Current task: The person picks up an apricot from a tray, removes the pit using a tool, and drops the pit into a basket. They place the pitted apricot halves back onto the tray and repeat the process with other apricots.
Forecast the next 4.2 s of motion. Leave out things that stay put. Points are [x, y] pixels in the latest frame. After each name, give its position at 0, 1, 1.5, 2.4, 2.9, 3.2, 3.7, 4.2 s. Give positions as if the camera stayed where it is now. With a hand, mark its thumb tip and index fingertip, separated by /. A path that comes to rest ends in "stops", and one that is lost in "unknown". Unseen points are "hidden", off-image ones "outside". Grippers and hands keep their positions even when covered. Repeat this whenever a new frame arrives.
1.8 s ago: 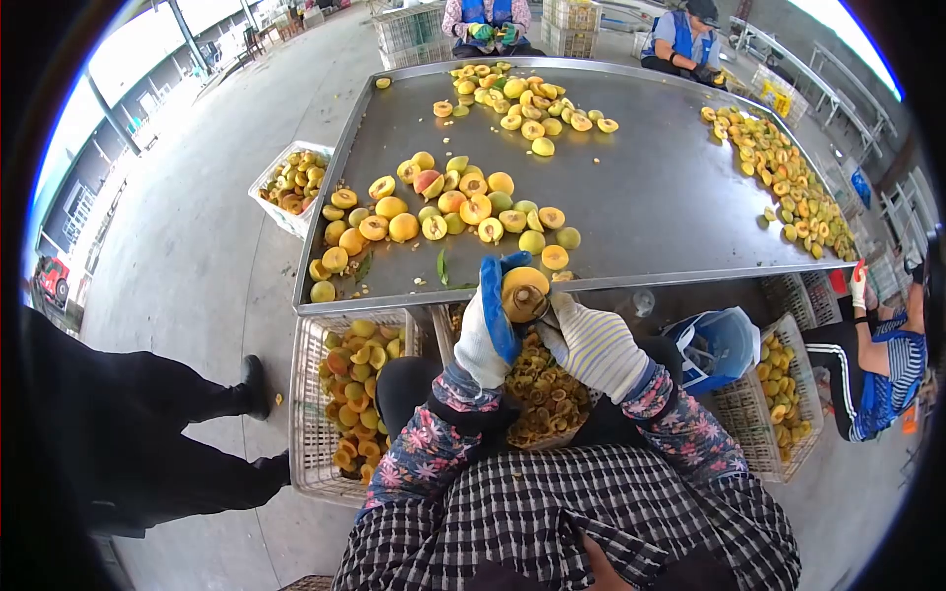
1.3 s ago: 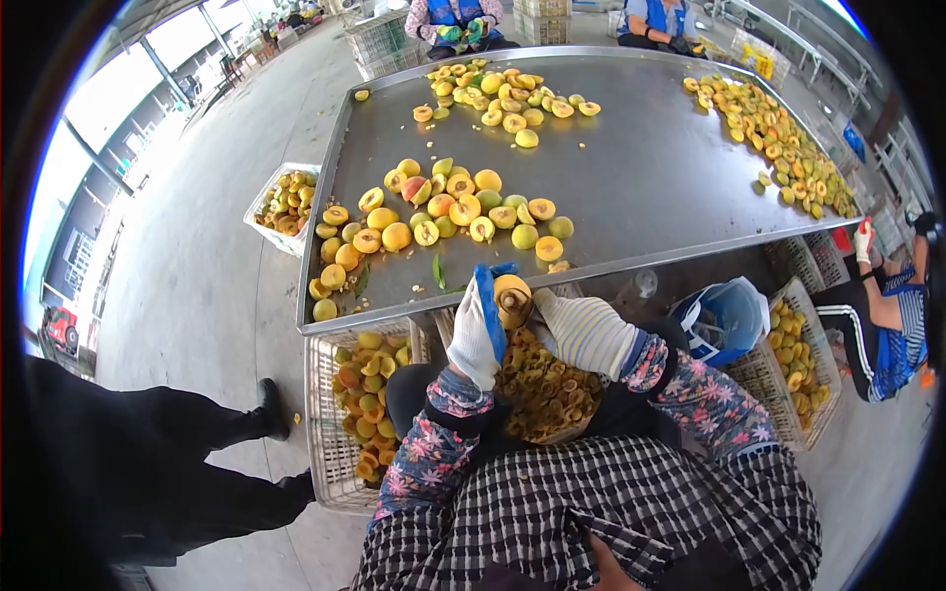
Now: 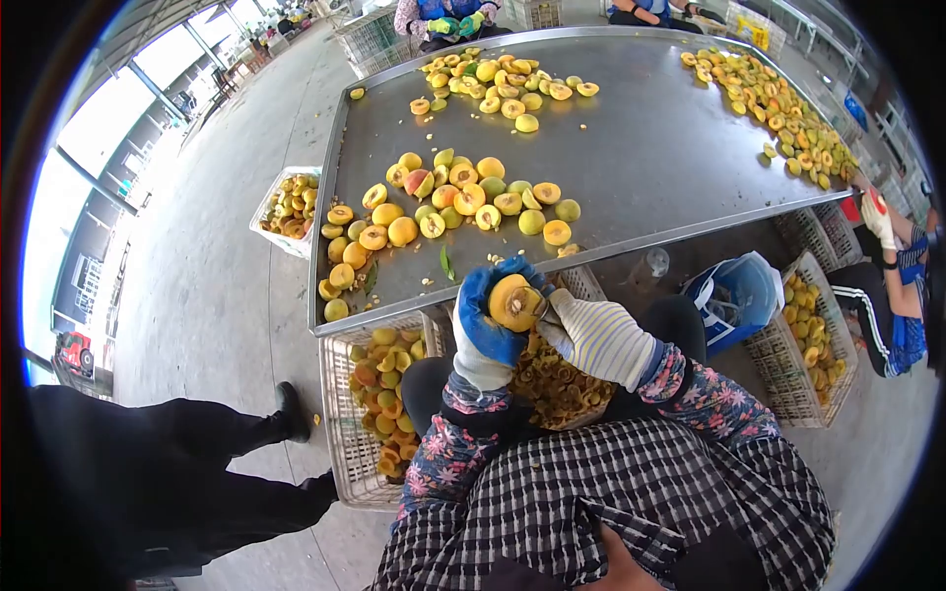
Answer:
metal pitting tool: [534, 310] [532, 325] [534, 330] [531, 324] [536, 323] [535, 333] [571, 362] [562, 366]
yellow apricot half: [513, 301] [527, 305] [530, 311] [525, 308] [529, 307] [529, 313] hidden hidden
left hand: [521, 288]/[525, 269] [532, 295]/[535, 281] [515, 271]/[542, 295] [476, 278]/[525, 288] [489, 268]/[536, 285] [511, 267]/[537, 271] [349, 321]/[342, 319] [340, 300]/[319, 284]
right hand: [545, 328]/[555, 306] [536, 346]/[536, 352] [541, 347]/[543, 331] [531, 343]/[534, 354] [536, 334]/[536, 356] [548, 330]/[543, 365] [585, 379]/[568, 343] [577, 381]/[567, 352]

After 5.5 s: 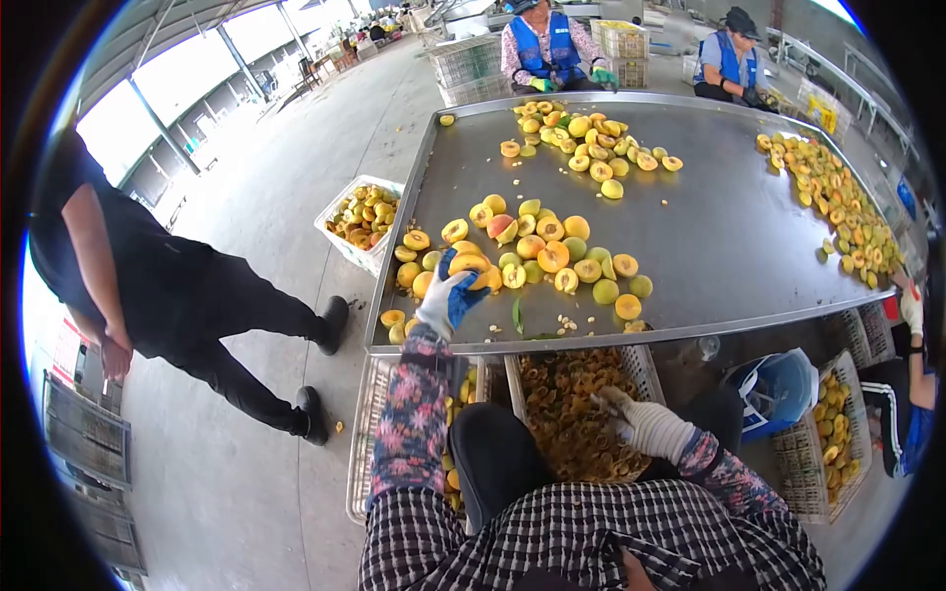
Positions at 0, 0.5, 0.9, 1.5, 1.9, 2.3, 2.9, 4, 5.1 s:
metal pitting tool: [606, 406] [601, 342] [607, 355] [605, 368] [603, 375] [605, 370] [623, 384] [619, 400] [601, 373]
orange apricot half: [469, 269] [576, 324] [590, 343] [587, 352] [588, 357] [599, 353] [611, 358] hidden hidden
orange-yellow apricot half: [484, 275] [484, 275] [484, 275] [484, 275] [484, 275] [484, 275] [484, 275] [495, 269] [586, 358]
left hand: [467, 271]/[465, 253] [555, 312]/[578, 298] [574, 334]/[596, 311] [558, 323]/[586, 319] [582, 340]/[589, 328] [599, 342]/[604, 327] [611, 338]/[617, 329] [483, 263]/[494, 254] [572, 336]/[588, 328]
right hand: [613, 422]/[606, 391] [607, 368]/[618, 345] [615, 374]/[627, 351] [614, 380]/[622, 361] [615, 386]/[620, 373] [604, 403]/[594, 383] [635, 394]/[619, 415] [626, 415]/[631, 400] [604, 395]/[614, 375]

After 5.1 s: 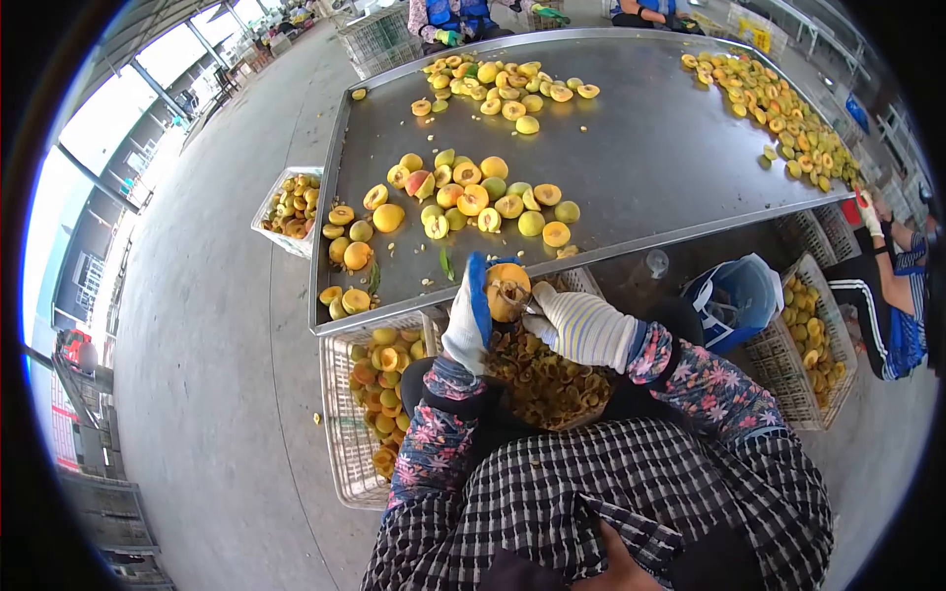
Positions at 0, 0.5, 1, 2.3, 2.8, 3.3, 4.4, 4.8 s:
metal pitting tool: [525, 303] [521, 314] [530, 321] [568, 354] [566, 344] [574, 269] [527, 298] [541, 320]
orange-yellow apricot half: [506, 290] [509, 297] [523, 302] hidden hidden hidden hidden hidden
yellow apricot half: [556, 233] [556, 233] [556, 233] [556, 233] [563, 231] [521, 249] [515, 283] [520, 284]
left hand: [486, 270]/[505, 260] [490, 268]/[510, 259] [520, 278]/[531, 281] [396, 296]/[388, 288] [566, 234]/[554, 214] [495, 227]/[513, 221] [471, 250]/[514, 264] [481, 245]/[521, 256]
right hand: [532, 325]/[540, 303] [534, 330]/[536, 312] [537, 340]/[538, 319] [585, 368]/[572, 347] [579, 359]/[572, 345] [579, 297]/[578, 262] [529, 318]/[523, 321] [558, 334]/[555, 353]

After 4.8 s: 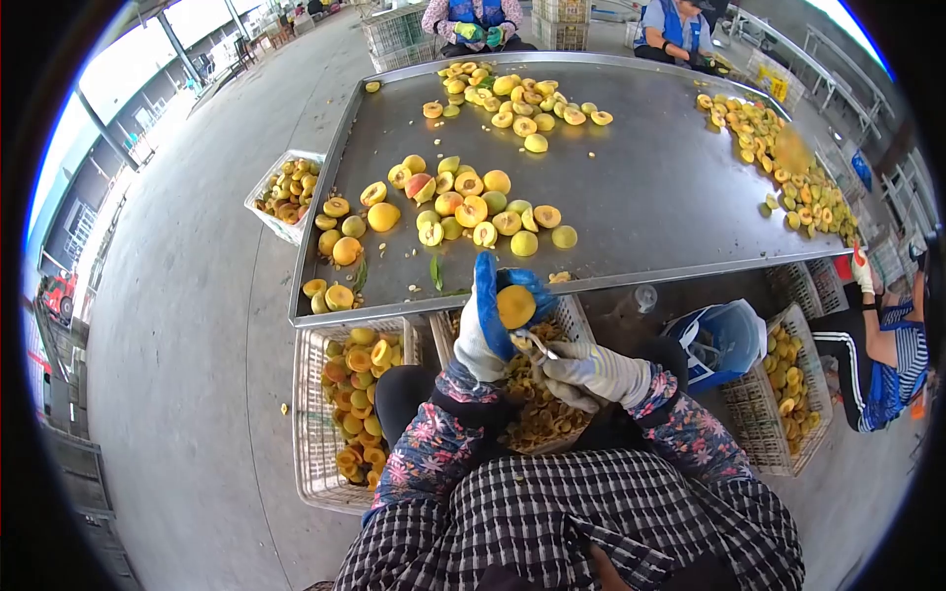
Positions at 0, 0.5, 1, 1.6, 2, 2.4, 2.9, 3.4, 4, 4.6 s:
metal pitting tool: [532, 346] [545, 383] [550, 387] [547, 343] [515, 323] [507, 341] [504, 338] [527, 334] [538, 365] [536, 352]
greenish apricot half: [563, 236] [563, 236] [540, 248] [496, 270] [495, 309] [490, 322] [486, 319] [507, 321] [488, 320] [502, 323]
left hand: [480, 260]/[520, 278] [438, 286]/[427, 266] [578, 253]/[581, 231] [471, 245]/[506, 237] [464, 284]/[505, 276] [459, 296]/[499, 293] [448, 289]/[494, 285] [501, 286]/[522, 299] [477, 280]/[502, 291] [494, 283]/[518, 300]
right hand: [549, 362]/[542, 381] [557, 399]/[559, 387] [559, 404]/[559, 397] [558, 368]/[557, 352] [522, 347]/[536, 328] [511, 364]/[526, 344] [510, 358]/[521, 340] [531, 348]/[527, 379] [547, 388]/[554, 371] [546, 368]/[556, 354]

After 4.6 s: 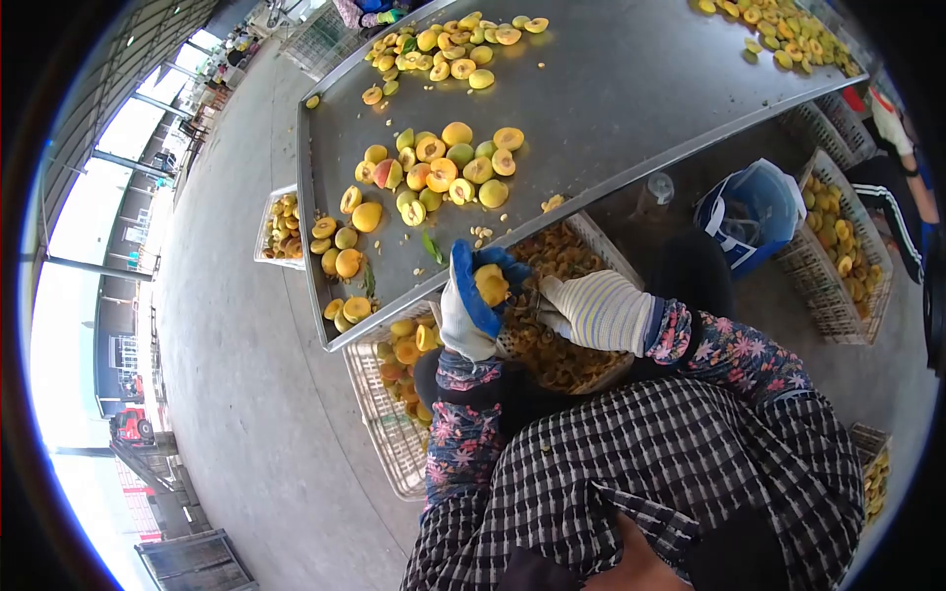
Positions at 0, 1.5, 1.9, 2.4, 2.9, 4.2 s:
metal pitting tool: [534, 303] [509, 268] [502, 286] [506, 306] [500, 307] [562, 307]
yellow-green apricot half: [494, 194] [483, 261] [477, 279] [485, 292] [492, 298] hidden
left hand: [460, 252]/[495, 256] [432, 245]/[466, 234] [449, 274]/[461, 247] [435, 265]/[478, 268] [450, 257]/[491, 279] [482, 169]/[466, 162]
right hand: [548, 317]/[558, 296] [522, 288]/[526, 260] [508, 316]/[513, 286] [514, 325]/[512, 298] [512, 312]/[529, 342] [572, 321]/[580, 307]

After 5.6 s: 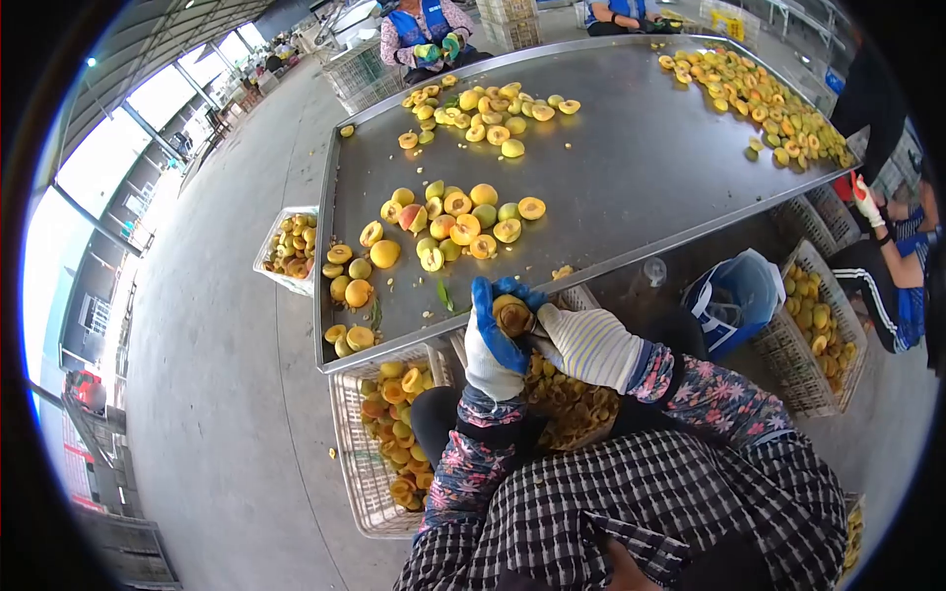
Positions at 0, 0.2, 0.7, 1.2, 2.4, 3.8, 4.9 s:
metal pitting tool: [529, 331] [531, 340] [531, 345] [539, 346] [543, 347] [565, 373] [533, 347]
yellow apricot half: [511, 315] [516, 322] [517, 328] [526, 333] [533, 333] hidden hidden
yellow apricot half: [483, 247] [483, 247] [483, 247] [483, 247] [483, 247] [485, 252] [506, 326]
left hand: [481, 288]/[509, 293] [495, 289]/[518, 295] [488, 290]/[519, 292] [512, 313]/[534, 305] [493, 286]/[529, 317] [499, 252]/[490, 245] [452, 304]/[512, 307]
right hand: [535, 342]/[544, 321] [535, 361]/[542, 338] [543, 365]/[539, 343] [547, 364]/[537, 349] [559, 345]/[557, 380] [577, 389]/[567, 383] [534, 364]/[539, 344]

